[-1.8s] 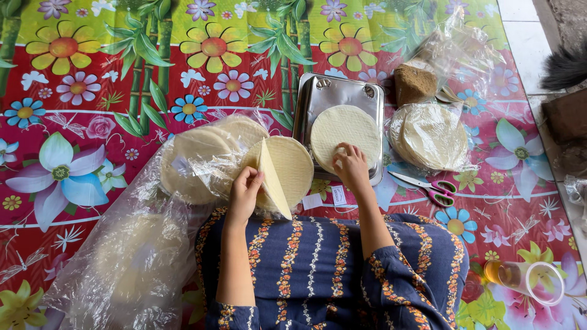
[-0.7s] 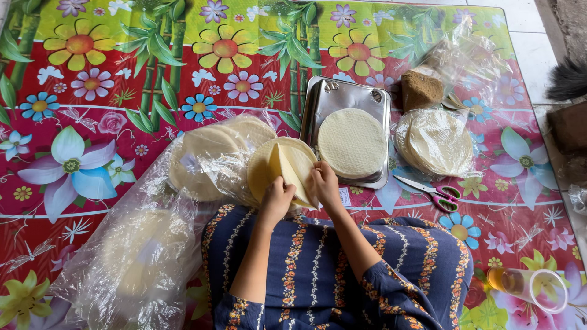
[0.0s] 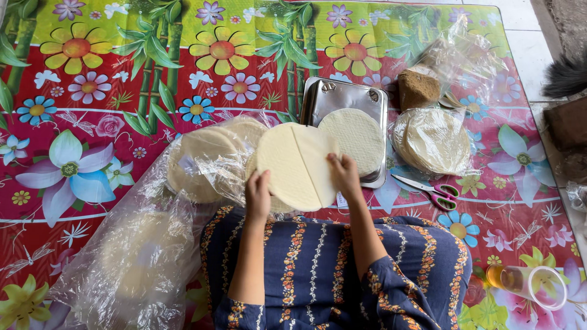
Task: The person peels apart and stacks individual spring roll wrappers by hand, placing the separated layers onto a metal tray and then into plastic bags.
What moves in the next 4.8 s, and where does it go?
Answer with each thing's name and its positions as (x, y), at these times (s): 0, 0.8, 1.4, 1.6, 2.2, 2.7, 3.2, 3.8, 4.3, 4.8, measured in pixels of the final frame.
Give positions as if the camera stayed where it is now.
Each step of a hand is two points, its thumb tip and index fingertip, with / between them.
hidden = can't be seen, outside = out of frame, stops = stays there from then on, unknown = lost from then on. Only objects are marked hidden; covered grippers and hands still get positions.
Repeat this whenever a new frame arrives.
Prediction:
bunch of spring roll wrappers: (289, 168) (265, 181) (268, 173) (271, 175) (273, 178) (276, 176) (282, 172) (219, 181) (267, 181) (274, 181)
single spring roll wrapper: (316, 163) (353, 144) (350, 144) (350, 144) (350, 144) (350, 144) (350, 144) (350, 144) hidden hidden
single spring roll wrapper: hidden hidden hidden hidden hidden (292, 171) (306, 167) (418, 122) (349, 142) (349, 142)
left hand: (265, 171)/(274, 175) (265, 178)/(264, 182) (277, 180)/(274, 181) (283, 181)/(280, 181) (283, 180)/(279, 183) (286, 182)/(280, 186) (251, 177)/(257, 165) (202, 178)/(206, 164) (267, 173)/(268, 175) (282, 178)/(281, 179)
right hand: (331, 155)/(328, 163) (335, 146)/(335, 139) (293, 181)/(292, 168) (286, 189)/(283, 179) (288, 183)/(284, 184) (309, 173)/(305, 175) (321, 158)/(316, 164) (404, 134)/(406, 129) (308, 169)/(310, 157) (288, 182)/(288, 183)

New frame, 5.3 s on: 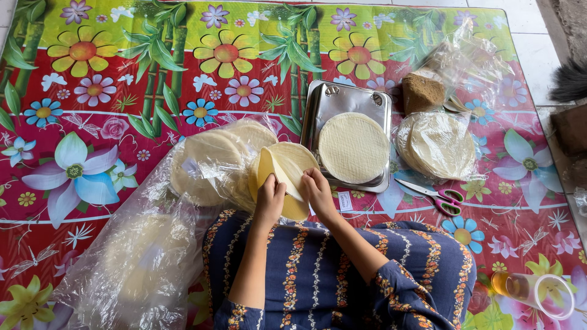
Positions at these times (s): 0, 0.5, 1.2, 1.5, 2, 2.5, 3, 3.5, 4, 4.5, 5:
bunch of spring roll wrappers: (277, 183) (280, 184) (284, 185) (284, 185) (285, 186) (283, 183) (283, 188) (295, 173) (271, 180) (234, 184) (249, 186)
single spring roll wrapper: hidden hidden hidden hidden hidden (294, 176) (295, 188) (309, 169) (323, 167) (401, 122) (354, 149)
left hand: (283, 181)/(283, 185) (290, 182)/(287, 186) (293, 181)/(290, 186) (292, 180)/(292, 184) (292, 184)/(288, 189) (290, 183)/(286, 189) (284, 175)/(288, 183) (277, 172)/(283, 179) (229, 175)/(245, 166) (203, 179)/(216, 167) (231, 174)/(241, 181)
right hand: (304, 175)/(301, 179) (297, 182)/(293, 183) (299, 181)/(296, 182) (297, 182)/(297, 183) (297, 182)/(299, 184) (303, 176)/(302, 178) (296, 182)/(299, 183) (321, 160)/(321, 165) (352, 150)/(350, 156) (367, 123)/(370, 119) (326, 165)/(331, 155)

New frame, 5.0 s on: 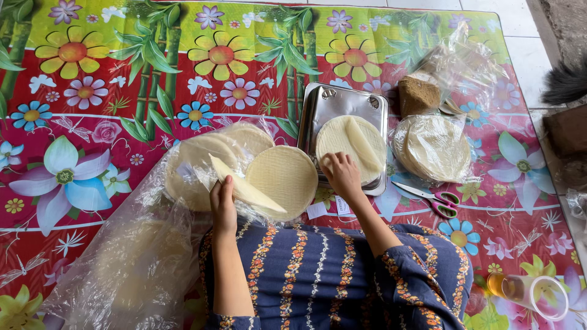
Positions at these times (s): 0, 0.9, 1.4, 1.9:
left hand: (227, 177)/(237, 183) (231, 176)/(240, 183) (237, 178)/(245, 180) (247, 182)/(251, 180)
right hand: (324, 165)/(329, 155) (364, 156)/(372, 152) (367, 153)/(371, 153) (357, 151)/(366, 136)

